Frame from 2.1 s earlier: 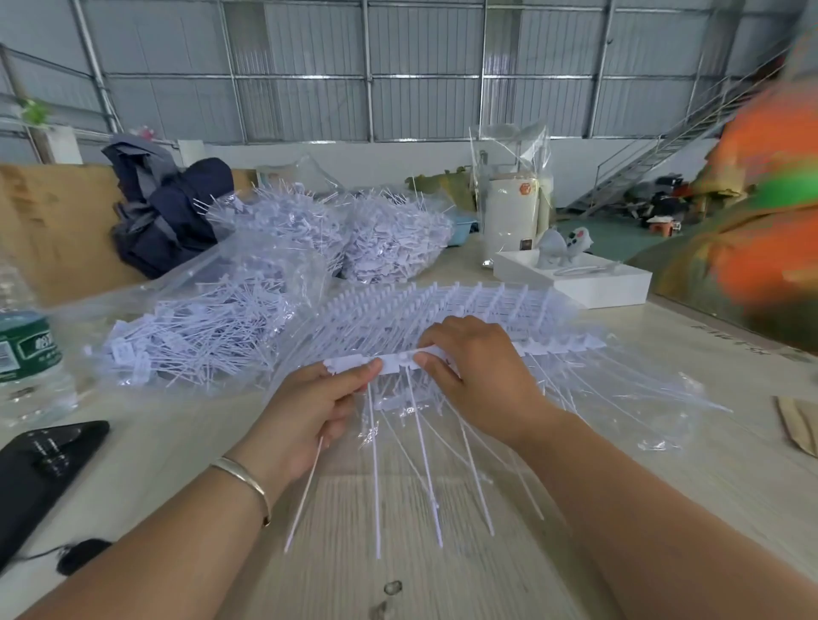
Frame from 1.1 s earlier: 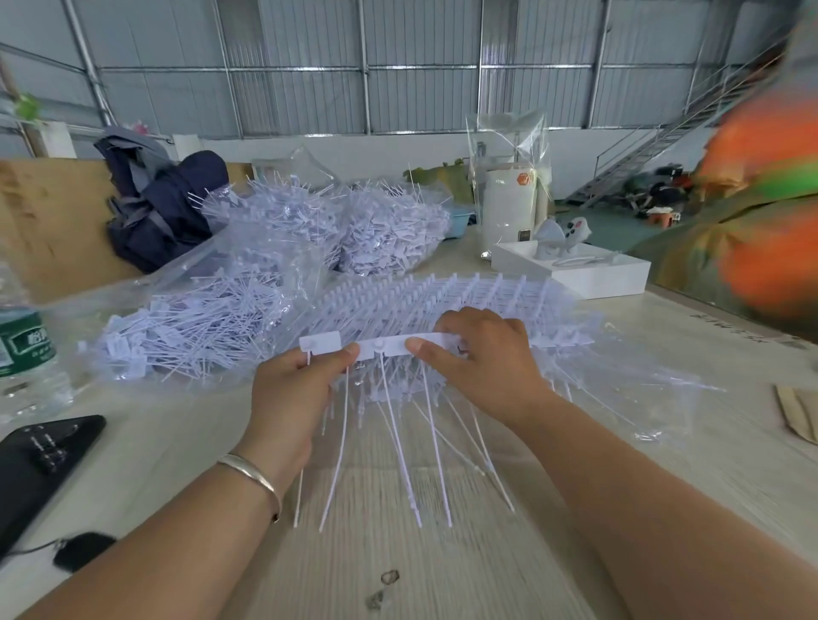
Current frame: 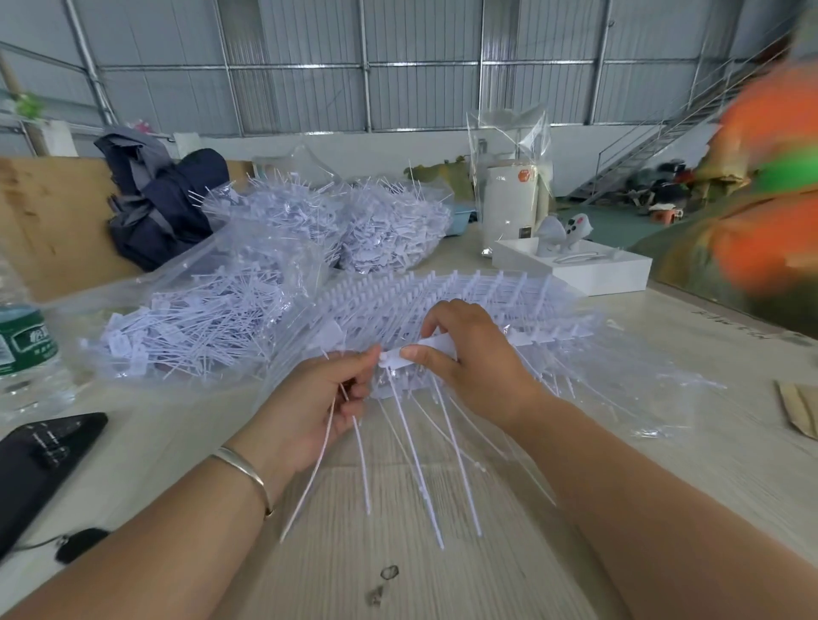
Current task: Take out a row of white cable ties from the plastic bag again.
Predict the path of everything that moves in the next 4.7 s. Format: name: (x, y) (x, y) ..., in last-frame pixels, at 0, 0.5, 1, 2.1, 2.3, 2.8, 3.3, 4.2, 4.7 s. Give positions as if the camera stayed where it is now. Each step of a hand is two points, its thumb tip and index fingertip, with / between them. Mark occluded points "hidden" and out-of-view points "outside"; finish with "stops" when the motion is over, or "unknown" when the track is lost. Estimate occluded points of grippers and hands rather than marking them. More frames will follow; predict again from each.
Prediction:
bunch of separated white cable ties: (332, 390) (335, 392) (323, 395) (328, 402) (313, 401) (330, 392) (323, 392) (340, 393) (323, 398)
left hand: (385, 352)/(368, 363) (392, 358)/(376, 369) (365, 347)/(367, 369) (370, 337)/(364, 360) (361, 360)/(350, 364) (388, 355)/(379, 376) (370, 353)/(366, 366) (371, 345)/(383, 364) (368, 353)/(354, 352)
right hand: (401, 346)/(424, 339) (396, 352)/(418, 342) (410, 344)/(458, 358) (410, 341)/(445, 343) (420, 337)/(447, 340) (434, 342)/(439, 344) (414, 329)/(460, 335) (400, 350)/(438, 351) (412, 342)/(443, 347)

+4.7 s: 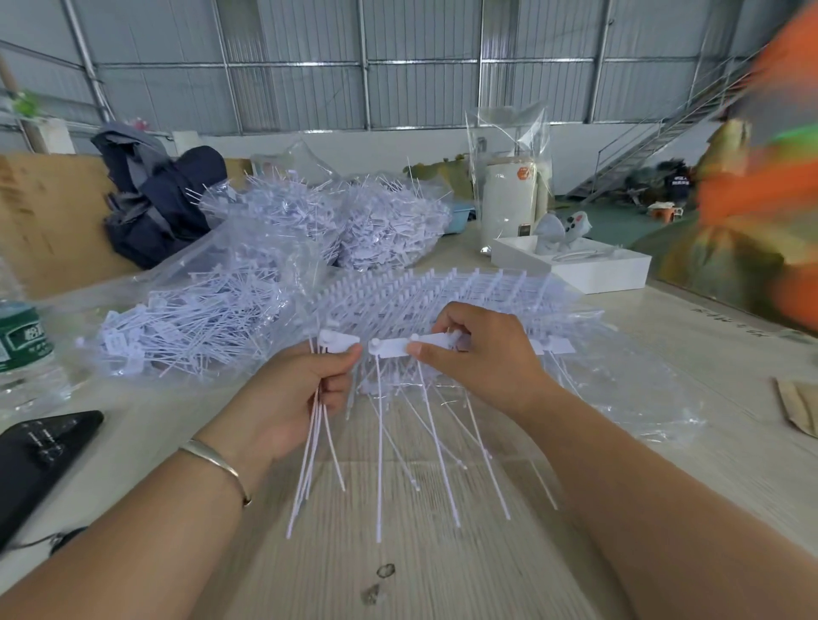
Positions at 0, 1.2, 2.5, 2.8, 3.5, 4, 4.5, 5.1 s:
row of white cable ties: (424, 355) (412, 366) (414, 360) (410, 375) (404, 365) (415, 348) (407, 345) (418, 391)
bunch of separated white cable ties: (320, 396) (319, 385) (328, 382) (325, 389) (318, 383) (331, 390) stops
left hand: (365, 351)/(351, 350) (371, 356)/(360, 374) (359, 358)/(341, 356) (384, 367)/(362, 371) (365, 348)/(353, 360) (377, 341)/(371, 354) (356, 330)/(355, 342) (389, 386)/(380, 393)
right hand: (409, 339)/(441, 344) (413, 347)/(418, 352) (421, 343)/(423, 349) (402, 353)/(398, 353) (401, 334)/(417, 322) (401, 325)/(431, 330) (391, 344)/(423, 349) (408, 347)/(468, 372)

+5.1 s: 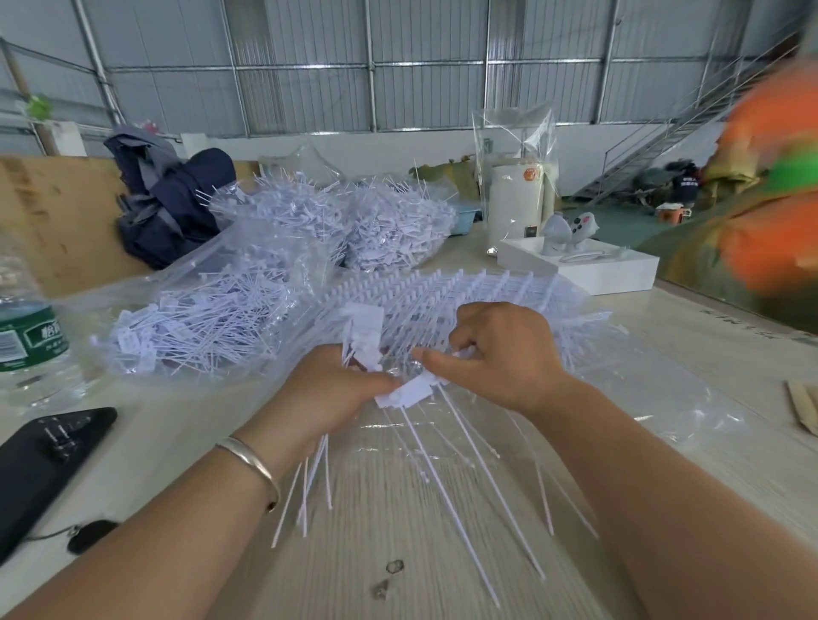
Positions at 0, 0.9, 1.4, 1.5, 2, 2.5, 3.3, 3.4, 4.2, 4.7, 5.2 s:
row of white cable ties: (426, 390) (419, 385) (424, 373) (425, 370) (430, 377) (425, 365) (412, 368) (412, 360) (429, 358) (415, 367) (406, 366)
bunch of separated white cable ties: (343, 384) (339, 379) (339, 380) (339, 380) (363, 381) (332, 384) (332, 383) (332, 383) (337, 398) (346, 399) (338, 402)
left hand: (397, 385)/(388, 391) (373, 338)/(363, 372) (392, 362)/(377, 382) (396, 361)/(379, 383) (406, 367)/(410, 378) (394, 358)/(372, 368) (384, 350)/(374, 372) (382, 348)/(372, 370) (399, 365)/(386, 365) (409, 369)/(393, 366) (392, 352)/(387, 359)
right hand: (415, 346)/(476, 371) (411, 351)/(453, 357) (429, 330)/(449, 349) (430, 329)/(449, 347) (402, 341)/(434, 376) (429, 344)/(463, 356) (419, 340)/(426, 349) (426, 332)/(433, 349) (440, 347)/(432, 337) (434, 342)/(427, 339) (422, 354)/(420, 340)

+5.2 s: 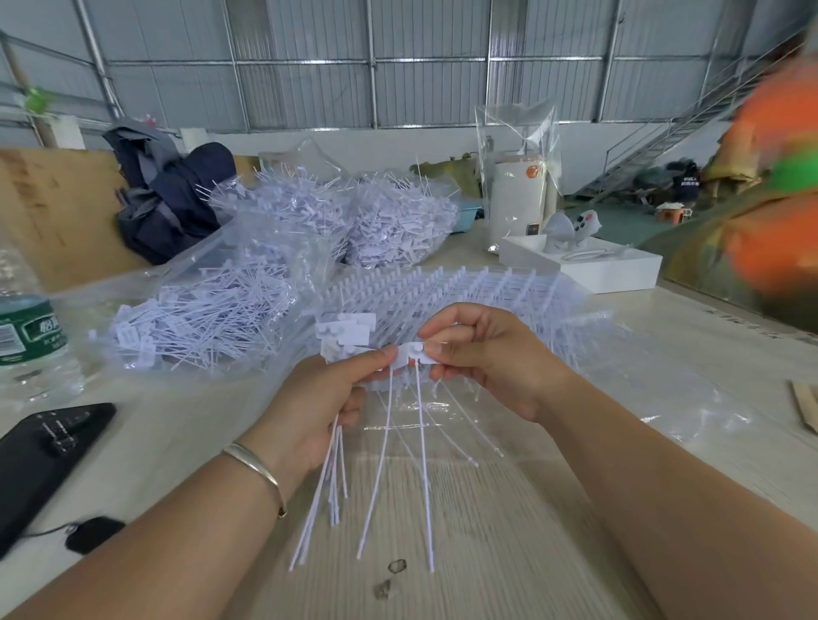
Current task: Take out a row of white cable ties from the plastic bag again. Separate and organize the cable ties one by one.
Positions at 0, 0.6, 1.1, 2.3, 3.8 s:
bunch of separated white cable ties: (340, 399) (363, 403) (352, 401) (327, 356) (237, 287)
left hand: (394, 349)/(389, 356) (408, 373)/(408, 376) (397, 363)/(389, 368) (361, 278)/(333, 316) (273, 301)/(262, 297)
right hand: (425, 351)/(423, 337) (412, 354)/(425, 365) (434, 353)/(423, 359) (336, 416)/(329, 431) (337, 319)/(325, 310)

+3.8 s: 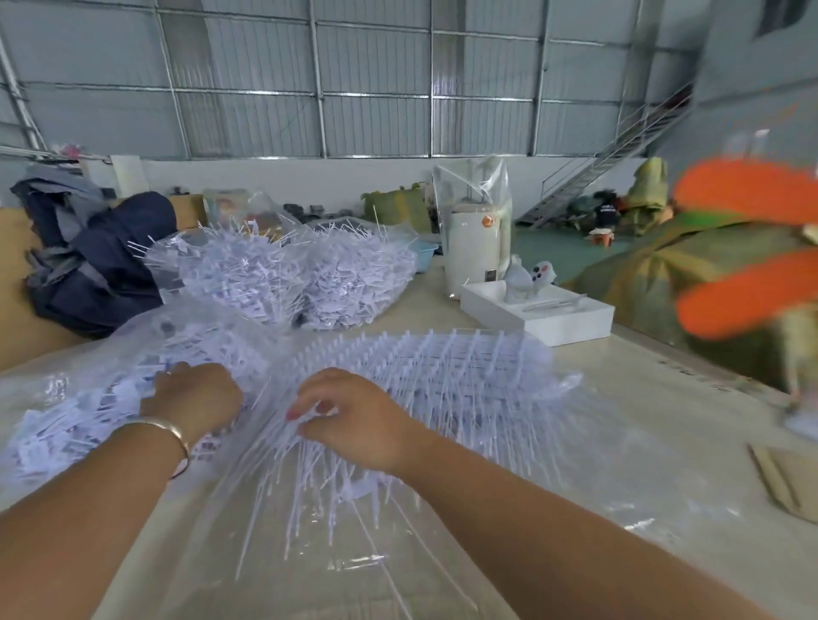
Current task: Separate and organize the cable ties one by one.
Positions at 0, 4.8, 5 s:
left hand: (224, 390)/(211, 383) (490, 584)/(465, 551) (487, 583)/(467, 548)
right hand: (303, 425)/(289, 414) (473, 464)/(461, 462) (465, 485)/(460, 444)

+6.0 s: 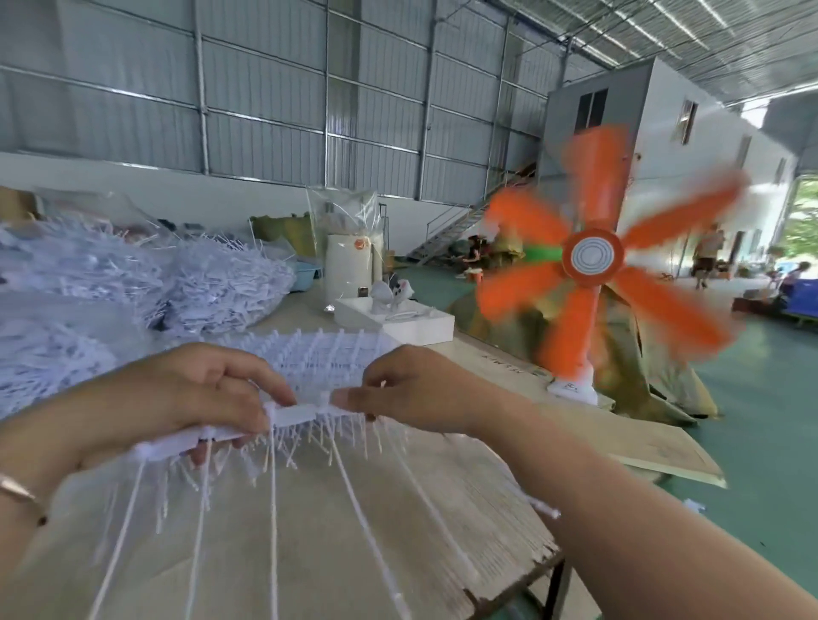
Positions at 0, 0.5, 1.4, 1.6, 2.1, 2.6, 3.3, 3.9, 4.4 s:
row of white cable ties: (320, 412) (300, 368) (296, 429) (300, 428) (287, 428) (309, 419) (299, 422) (299, 412) (299, 412)
left hand: (272, 435)/(292, 400) (229, 382)/(183, 415) (209, 414)/(181, 451) (211, 417)/(181, 453) (208, 409)/(218, 432) (193, 418)/(205, 418) (230, 412)/(200, 434) (202, 398)/(202, 424) (218, 399)/(225, 411)
right hand: (329, 390)/(376, 415) (294, 343)/(311, 335) (258, 408)/(292, 413) (260, 408)/(300, 423) (247, 405)/(285, 423) (259, 399)/(283, 408) (260, 406)/(258, 402) (262, 390)/(313, 405) (252, 392)/(294, 422)

